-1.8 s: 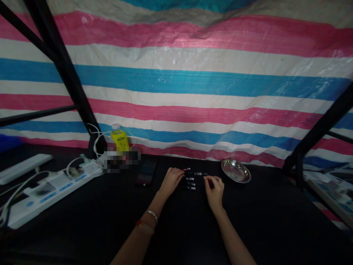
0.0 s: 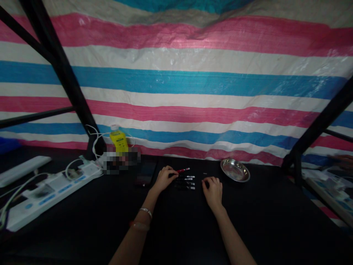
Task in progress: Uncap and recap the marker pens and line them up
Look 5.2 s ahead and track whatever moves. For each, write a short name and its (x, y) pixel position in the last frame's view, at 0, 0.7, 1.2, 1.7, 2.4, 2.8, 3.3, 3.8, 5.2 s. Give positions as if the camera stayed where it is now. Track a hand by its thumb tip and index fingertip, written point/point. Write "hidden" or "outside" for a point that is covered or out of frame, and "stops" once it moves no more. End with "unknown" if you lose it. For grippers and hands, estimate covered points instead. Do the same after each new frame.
small pen cap: (205, 174) (205, 174) (205, 174) (205, 174) (203, 175) (201, 177) (200, 178) (195, 177) (197, 176)
left hand: (177, 176)/(179, 174) (182, 175)/(185, 172) (180, 171)/(182, 172) (174, 170)/(176, 171) (179, 171)/(181, 169) (191, 179)/(195, 176) (193, 181)/(197, 177) (192, 178)/(195, 177) (195, 182)/(197, 182)
right hand: (204, 181)/(203, 182) (208, 180)/(208, 180) (209, 181)/(208, 179) (210, 180)/(208, 181) (205, 176)/(202, 175) (204, 178)/(202, 178) (202, 178)/(200, 179) (195, 179)/(194, 177) (198, 176)/(197, 174)

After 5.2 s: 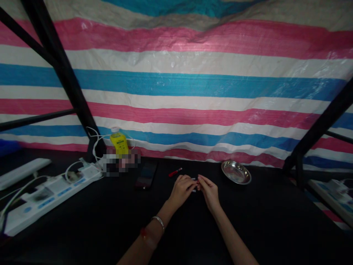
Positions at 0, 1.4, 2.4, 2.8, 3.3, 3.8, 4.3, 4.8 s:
red marker pen: (175, 172) (194, 176) (193, 177) (195, 176) (190, 174) (186, 175) stops
small pen cap: (197, 179) (202, 173) (199, 173) (203, 173) (198, 173) (193, 176) (193, 176) hidden
left hand: (196, 184)/(198, 185) (192, 181)/(194, 177) (192, 181)/(194, 176) (189, 179)/(192, 177) (183, 174)/(185, 173) (178, 174)/(181, 172) (181, 175)/(181, 174) (183, 177)/(182, 175)
right hand: (199, 179)/(198, 176) (206, 170)/(208, 169) (199, 175)/(203, 172) (205, 172)/(207, 174) (201, 172)/(200, 174) (197, 176)/(195, 176) (199, 176)/(196, 175) (192, 177)/(192, 172)

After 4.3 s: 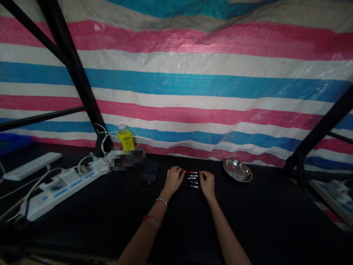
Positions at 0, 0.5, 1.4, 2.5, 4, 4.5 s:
left hand: (184, 171)/(184, 171) (186, 173)/(185, 172) (183, 172)/(183, 171) (179, 172)/(181, 170) (178, 172)/(180, 170) (188, 178)/(186, 169)
right hand: (201, 173)/(198, 172) (194, 173)/(195, 169) (191, 176)/(194, 170) (193, 176)/(195, 172) (206, 177)/(204, 176) (204, 178)/(202, 176)

